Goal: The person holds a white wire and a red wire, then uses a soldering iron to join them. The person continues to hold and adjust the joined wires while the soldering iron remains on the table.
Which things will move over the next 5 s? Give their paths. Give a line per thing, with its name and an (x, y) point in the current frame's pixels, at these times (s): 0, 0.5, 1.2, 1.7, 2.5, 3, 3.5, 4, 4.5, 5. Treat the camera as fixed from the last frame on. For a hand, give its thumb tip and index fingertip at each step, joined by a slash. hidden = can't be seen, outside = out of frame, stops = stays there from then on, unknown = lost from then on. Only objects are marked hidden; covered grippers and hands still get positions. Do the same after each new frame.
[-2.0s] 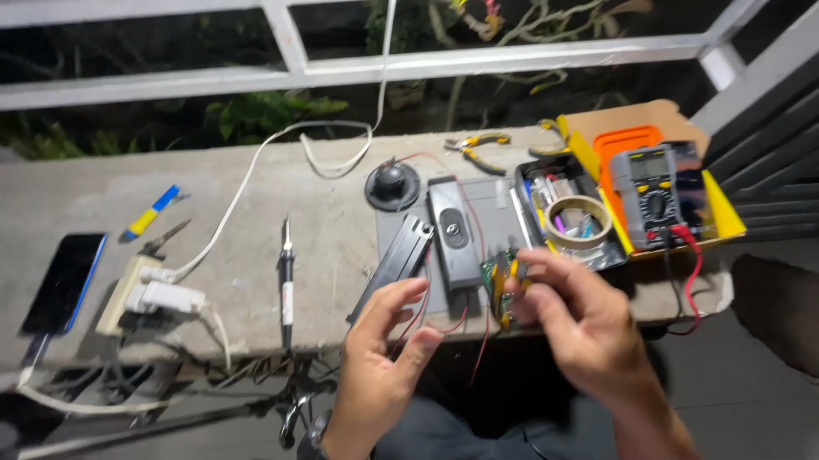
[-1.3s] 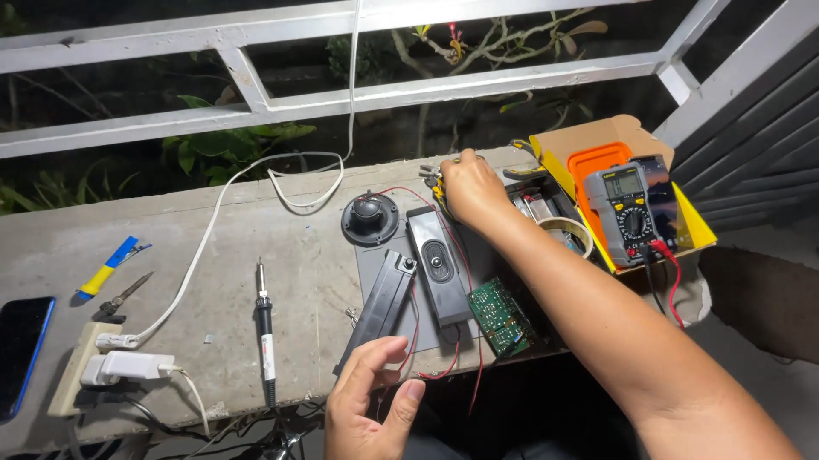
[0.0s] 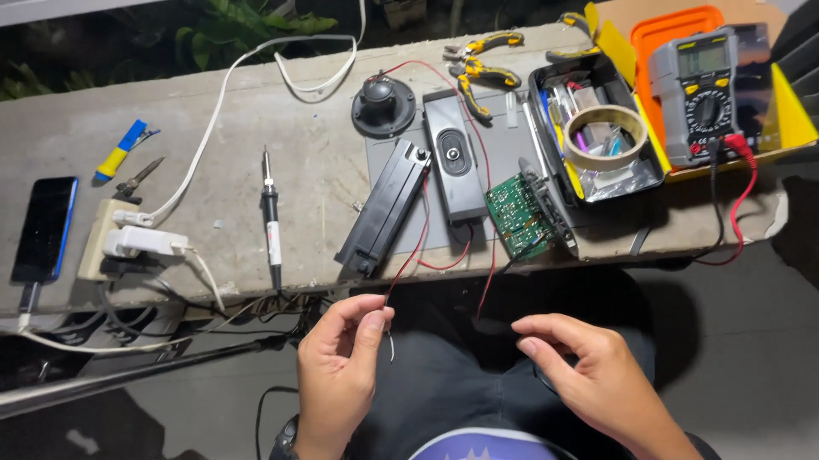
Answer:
red and white wire with connector: (388, 319) (385, 324) (387, 310) (409, 318) (440, 319) (448, 321) (455, 322) (453, 321) (444, 320) (418, 320)
left hand: (378, 316)/(385, 303) (380, 330)/(387, 325) (367, 322)/(370, 314) (412, 322)/(416, 314) (442, 320)/(440, 317) (454, 333)/(452, 318) (459, 333)/(455, 318) (457, 331)/(452, 320) (447, 329)/(445, 319) (420, 332)/(426, 321)
right hand: (524, 347)/(514, 334) (503, 354)/(492, 345) (473, 348)/(463, 342) (462, 346)/(453, 342) (503, 381)/(485, 381) (468, 372)/(461, 375) (473, 378)/(473, 389) (476, 390)/(473, 391) (477, 386)/(467, 385) (455, 390)/(447, 388)

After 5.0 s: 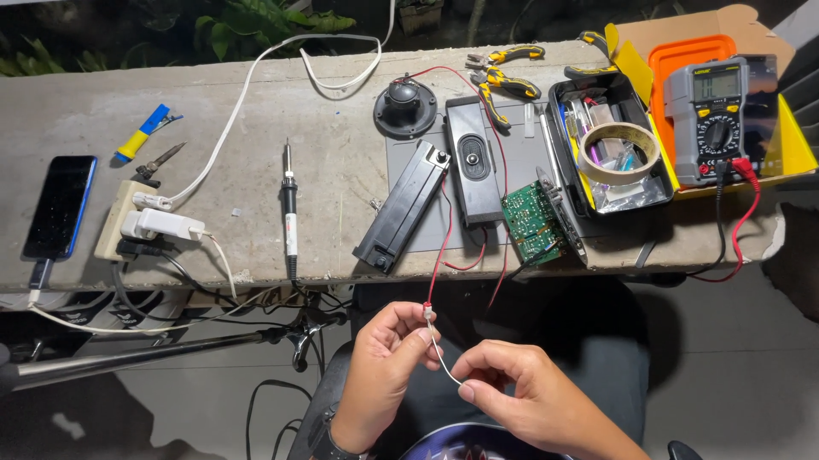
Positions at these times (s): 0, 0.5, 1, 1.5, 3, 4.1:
red and white wire with connector: (429, 318) (431, 319) (429, 317) (444, 293) (451, 281) (422, 297)
left hand: (430, 330)/(436, 319) (432, 330)/(436, 318) (431, 329)/(435, 317) (447, 347)/(446, 333) (456, 346)/(458, 354) (425, 321)/(439, 298)
right hand: (461, 388)/(454, 385) (466, 393)/(453, 389) (477, 388)/(453, 384) (472, 366)/(463, 364) (465, 337)/(461, 343) (498, 311)/(493, 318)

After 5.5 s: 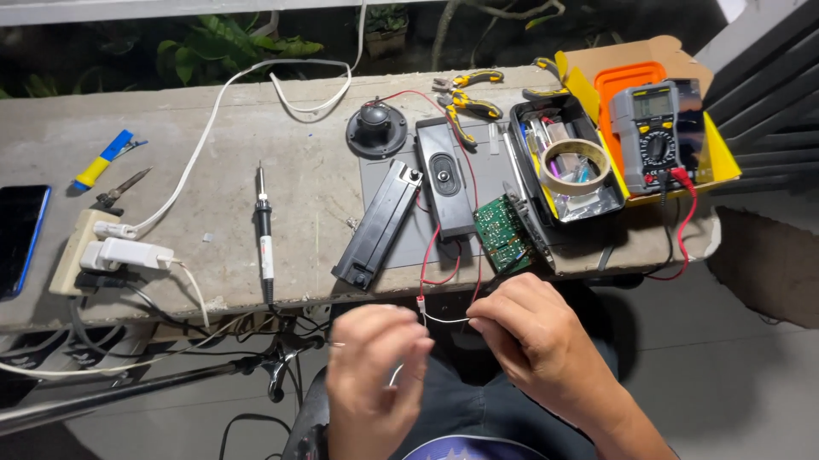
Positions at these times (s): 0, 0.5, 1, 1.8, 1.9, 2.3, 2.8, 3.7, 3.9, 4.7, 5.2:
red and white wire with connector: (426, 313) (436, 294) (406, 302) (409, 301) (409, 300) (415, 301) (424, 308) (471, 288) (463, 302) (464, 286) (448, 297)
slim silver craft knife: (516, 167) (516, 167) hidden hidden hidden (513, 117) (516, 284) (514, 301) (520, 299) (505, 300) (478, 308)
left hand: (423, 342)/(423, 330) (435, 311)/(437, 309) (416, 312)/(415, 307) (420, 314)/(417, 310) (422, 313)/(418, 309) (421, 310)/(420, 300) (425, 316)/(431, 304) (447, 320)/(455, 308) (436, 314)/(454, 304) (450, 320)/(449, 321) (448, 310)/(446, 309)
right hand: (474, 321)/(473, 319) (543, 192)/(539, 187) (510, 144)/(507, 150) (512, 149)/(512, 139) (514, 156)/(513, 148) (509, 132)/(516, 134) (521, 294)/(514, 290) (466, 299)/(469, 307) (475, 294)/(474, 304) (461, 295)/(460, 303) (478, 325)/(463, 292)

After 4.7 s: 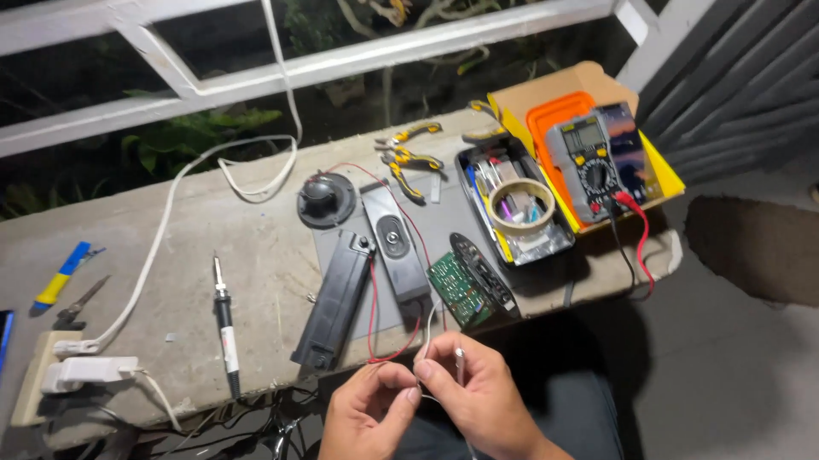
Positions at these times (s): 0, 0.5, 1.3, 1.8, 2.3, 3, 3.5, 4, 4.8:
red and white wire with connector: (424, 351) (404, 371) (409, 369) (408, 368) (408, 367) (408, 368) (409, 367) (410, 368) (408, 384)
slim silver craft knife: (459, 367) (430, 384) (423, 386) (419, 390) (421, 386) stops
left hand: (416, 389)/(415, 391) (407, 383)/(405, 382) (413, 388)/(412, 382) (412, 388)/(411, 388) (412, 384)/(412, 383) (412, 386)/(411, 386) (413, 385)/(412, 388) (409, 384)/(411, 389) (400, 383)/(408, 386)
right hand: (419, 364)/(421, 372) (436, 398)/(415, 366) (426, 393)/(413, 376) (423, 394)/(408, 383) (422, 390)/(408, 376) (420, 393)/(407, 379) (421, 394)/(411, 378) (425, 393)/(412, 380) (423, 386)/(411, 377)

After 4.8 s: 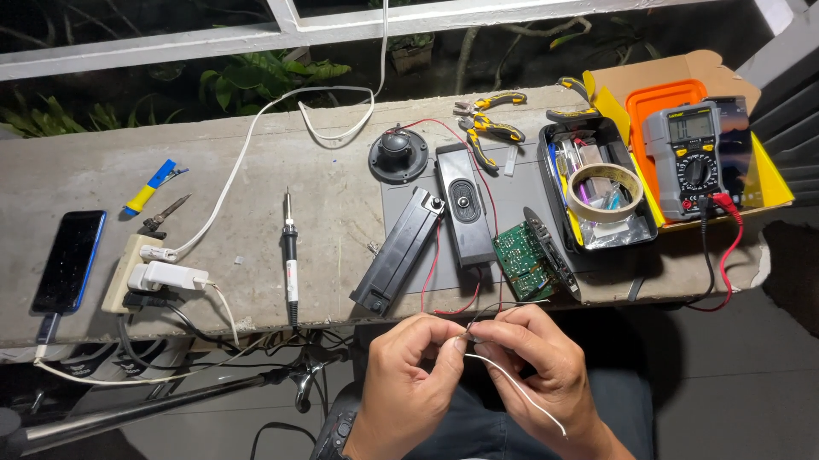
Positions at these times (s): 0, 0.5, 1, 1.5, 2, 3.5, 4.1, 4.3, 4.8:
slim silver craft knife: (476, 340) (476, 338) (477, 341) (476, 340) (476, 340) (509, 334) (489, 344) stops

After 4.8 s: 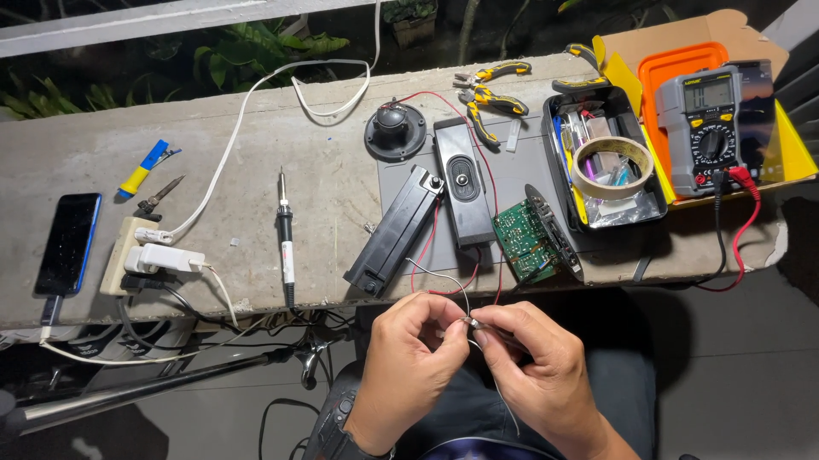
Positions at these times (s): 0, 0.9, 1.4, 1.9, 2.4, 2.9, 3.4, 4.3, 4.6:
red and white wire with connector: (467, 313) (469, 315) (456, 300) (410, 329) (425, 336) (433, 335) stops
slim silver craft knife: (481, 326) (483, 324) (502, 320) (443, 340) (467, 335) (474, 377) (437, 369) stops
left hand: (462, 324)/(464, 328) (464, 320)/(464, 324) (458, 316)/(459, 314) (403, 401)/(403, 416) (402, 347)/(412, 343) (403, 341)/(415, 344) (422, 366)/(431, 363) stops
right hand: (480, 334)/(474, 319) (478, 332)/(471, 318) (465, 338)/(463, 311) (423, 333)/(409, 336) (438, 351)/(434, 340) (484, 389)/(468, 380) (435, 377)/(424, 360) (435, 372)/(425, 353) (433, 372)/(425, 352)

